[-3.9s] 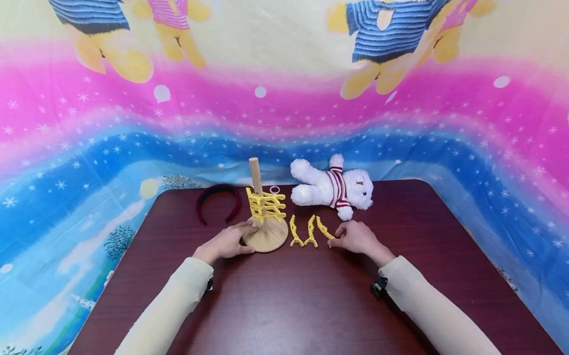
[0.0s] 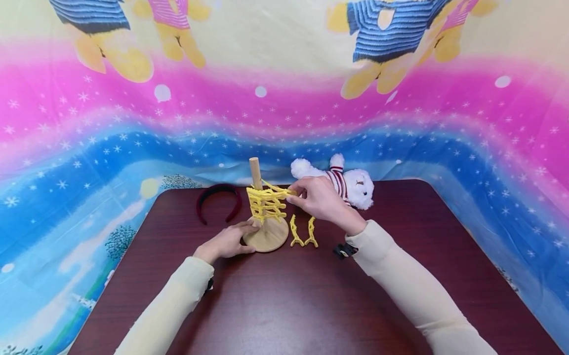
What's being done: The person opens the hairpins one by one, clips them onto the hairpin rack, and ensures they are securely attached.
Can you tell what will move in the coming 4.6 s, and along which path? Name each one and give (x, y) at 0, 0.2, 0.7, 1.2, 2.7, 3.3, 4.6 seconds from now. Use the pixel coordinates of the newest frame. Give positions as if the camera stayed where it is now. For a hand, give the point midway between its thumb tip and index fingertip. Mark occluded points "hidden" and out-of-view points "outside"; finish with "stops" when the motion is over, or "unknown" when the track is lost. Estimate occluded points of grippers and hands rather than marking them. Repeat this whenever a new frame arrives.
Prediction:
yellow hair clip: (273, 193) (266, 191) (259, 190) (265, 188) stops
right hand: (290, 196) (285, 194) (278, 192) (278, 189) (280, 189) (280, 186) (311, 211)

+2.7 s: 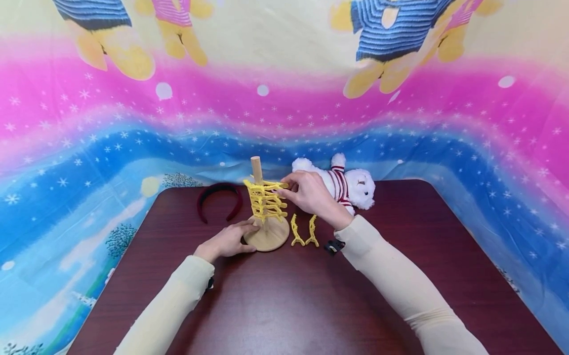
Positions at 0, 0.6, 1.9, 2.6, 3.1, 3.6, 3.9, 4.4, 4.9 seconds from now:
right hand: (281, 188) (281, 185) (312, 211) (318, 239) (324, 241) (321, 241) (327, 241) (330, 242) (331, 235)

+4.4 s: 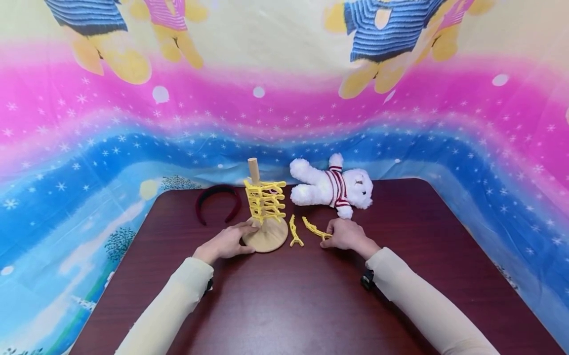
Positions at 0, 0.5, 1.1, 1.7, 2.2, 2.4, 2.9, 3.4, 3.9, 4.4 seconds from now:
yellow hair clip: (315, 230) (315, 226) (317, 217) (318, 196) (306, 182) (297, 181) (278, 182) (265, 181) (258, 181) (260, 179)
right hand: (329, 242) (329, 235) (332, 224) (331, 202) (325, 188) (318, 186) (302, 186) (286, 184) (277, 181) (276, 180)

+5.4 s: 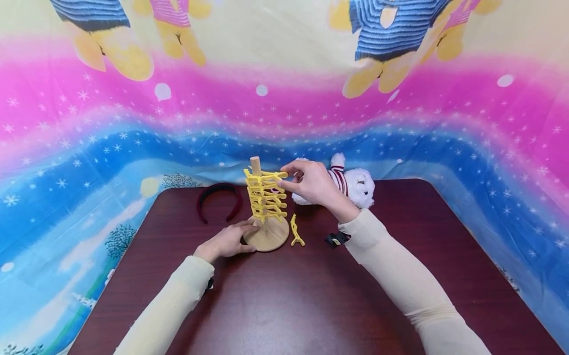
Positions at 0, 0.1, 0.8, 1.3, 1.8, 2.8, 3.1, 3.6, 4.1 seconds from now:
yellow hair clip: (295, 230) (295, 230) (295, 230) (295, 230) (295, 230) (299, 229) (299, 229) (301, 229) (304, 220)
right hand: (281, 178) (283, 179) (301, 201) (301, 226) (303, 240) (311, 239) (312, 241) (314, 237) (318, 228)

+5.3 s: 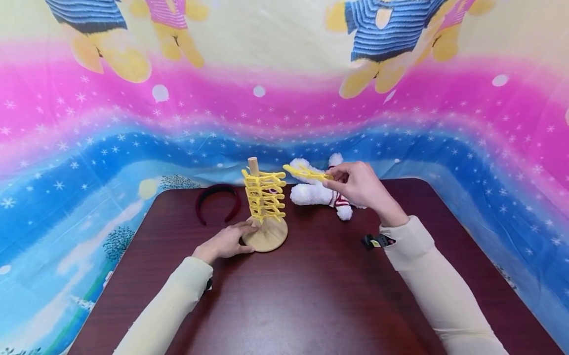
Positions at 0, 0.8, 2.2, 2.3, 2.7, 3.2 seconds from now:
yellow hair clip: (307, 175) (277, 171) (261, 170) stops
right hand: (326, 181) (300, 174) (277, 171) stops

